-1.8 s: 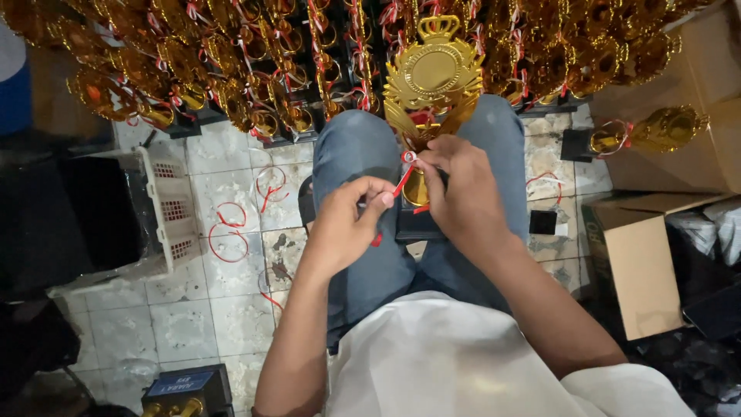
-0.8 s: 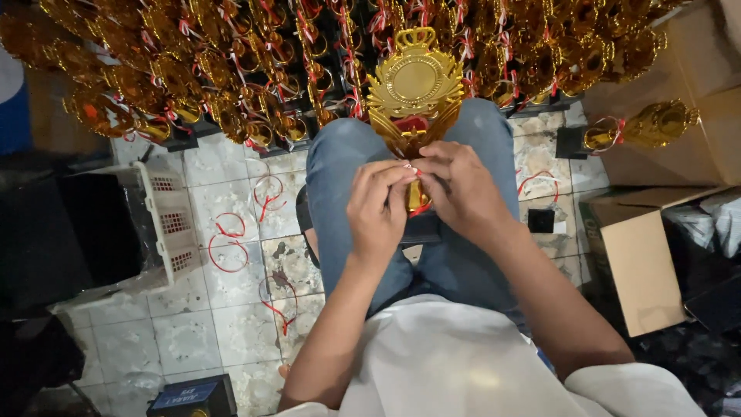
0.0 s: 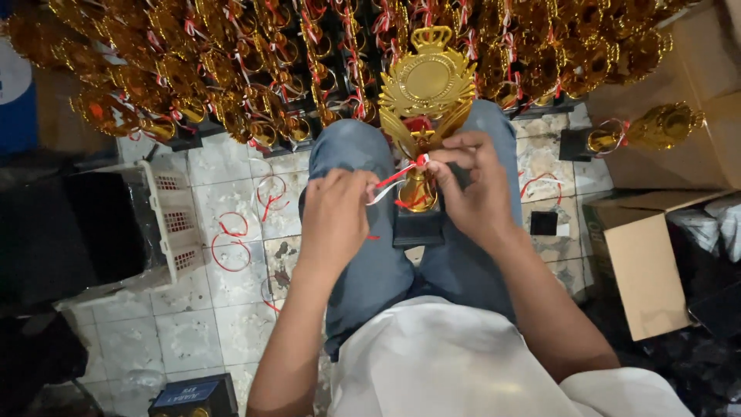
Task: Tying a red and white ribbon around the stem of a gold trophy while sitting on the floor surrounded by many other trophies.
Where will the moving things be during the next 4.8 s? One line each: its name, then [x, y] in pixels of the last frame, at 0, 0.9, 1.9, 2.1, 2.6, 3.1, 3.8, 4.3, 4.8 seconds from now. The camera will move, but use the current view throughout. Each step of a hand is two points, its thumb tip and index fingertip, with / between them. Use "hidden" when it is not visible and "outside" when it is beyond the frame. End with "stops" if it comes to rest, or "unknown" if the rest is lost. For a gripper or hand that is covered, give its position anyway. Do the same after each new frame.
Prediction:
left hand: [364, 196]/[379, 188] [295, 237]/[293, 219] [383, 189]/[386, 184] [383, 174]/[389, 175] [381, 187]/[384, 184] [378, 188]/[379, 193] [417, 176]/[423, 166] [421, 164]/[412, 137] [417, 162]/[405, 148]
right hand: [431, 163]/[449, 149] [434, 172]/[449, 153] [426, 165]/[446, 150] [425, 165]/[443, 149] [426, 166]/[445, 149] [426, 164]/[445, 148] [430, 167]/[433, 154] stops

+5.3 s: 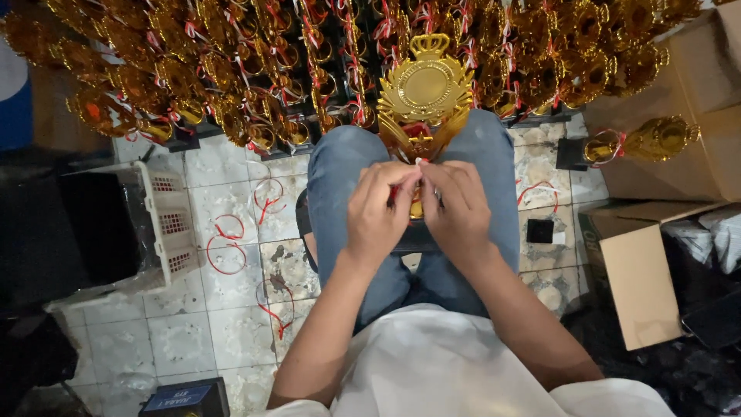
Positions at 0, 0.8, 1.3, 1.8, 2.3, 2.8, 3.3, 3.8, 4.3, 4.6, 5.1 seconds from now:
left hand: [419, 173]/[421, 169] [419, 178]/[417, 166] [412, 174]/[399, 157] [415, 175]/[395, 157] [359, 175]/[352, 160] [413, 190]/[399, 178] [390, 206]/[395, 201] [390, 189]/[392, 174] [401, 180]/[407, 168] [405, 185]/[406, 178] [415, 183]/[414, 180]
right hand: [422, 173]/[418, 167] [426, 172]/[423, 172] [439, 183]/[435, 178] [437, 176]/[443, 182] [457, 173]/[458, 149] [450, 181]/[460, 161] [436, 210]/[439, 201] [447, 174]/[459, 149] [451, 179]/[449, 168] [435, 181]/[451, 170] [434, 187]/[442, 180]

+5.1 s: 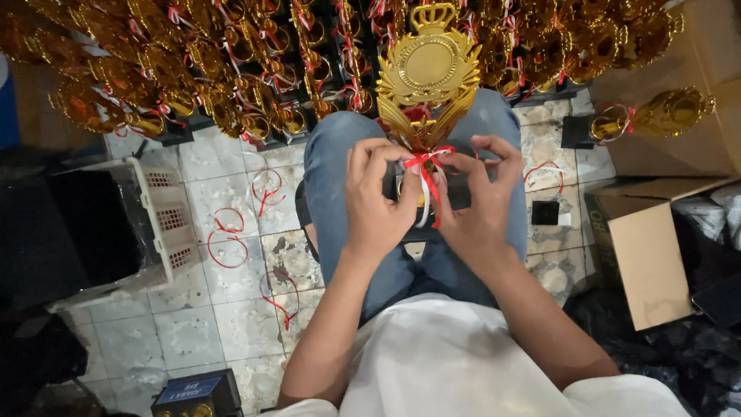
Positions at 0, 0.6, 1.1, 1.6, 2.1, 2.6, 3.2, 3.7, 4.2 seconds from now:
left hand: [415, 166]/[413, 162] [417, 166]/[417, 165] [410, 163]/[412, 161] [427, 165]/[408, 169] [424, 169]/[406, 164] [423, 171]/[412, 169] [409, 171]/[410, 164] [415, 172]/[409, 162] [420, 180]/[419, 171]
right hand: [435, 169]/[443, 161] [450, 173]/[450, 161] [429, 179]/[432, 184] [452, 168]/[458, 169] [436, 171]/[444, 164] [439, 168]/[436, 161] [439, 171]/[437, 160] [444, 173]/[448, 167] [436, 171]/[435, 163]

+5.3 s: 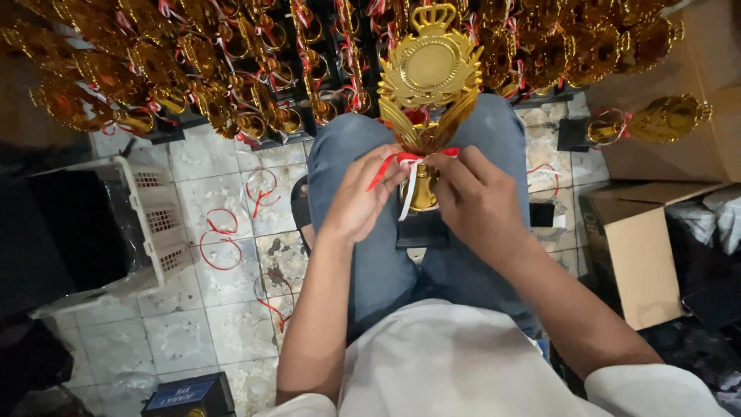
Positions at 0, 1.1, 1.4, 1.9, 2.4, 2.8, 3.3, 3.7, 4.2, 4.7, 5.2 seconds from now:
left hand: [384, 152]/[402, 153] [403, 166]/[401, 152] [404, 164]/[401, 154] [404, 163]/[402, 153] [405, 161]/[401, 155] [404, 161]/[399, 155] [403, 162]/[398, 156] [403, 162]/[400, 161] [403, 167]/[403, 165] [412, 174]/[399, 157] [400, 182]/[397, 168]
right hand: [445, 169]/[424, 158] [445, 175]/[424, 164] [445, 177]/[427, 165] [449, 172]/[441, 165] [444, 177]/[445, 172] [447, 174]/[452, 170] [447, 175]/[450, 174] [444, 173]/[448, 175] [443, 177]/[451, 176] [449, 163]/[447, 165] [438, 168]/[441, 170]

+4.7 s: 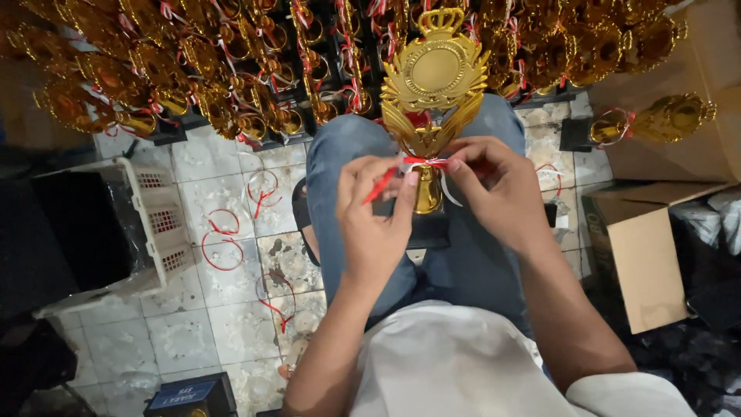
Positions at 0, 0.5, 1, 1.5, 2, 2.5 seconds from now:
left hand: [414, 175]/[401, 158] [402, 183]/[399, 169] [410, 187]/[415, 167] [407, 191]/[411, 177] [402, 186]/[430, 167] [398, 182]/[432, 168]
right hand: [451, 164]/[449, 166] [439, 169]/[442, 172] [446, 165]/[448, 178] [445, 160]/[451, 182] [438, 153]/[444, 176] [437, 151]/[450, 179]

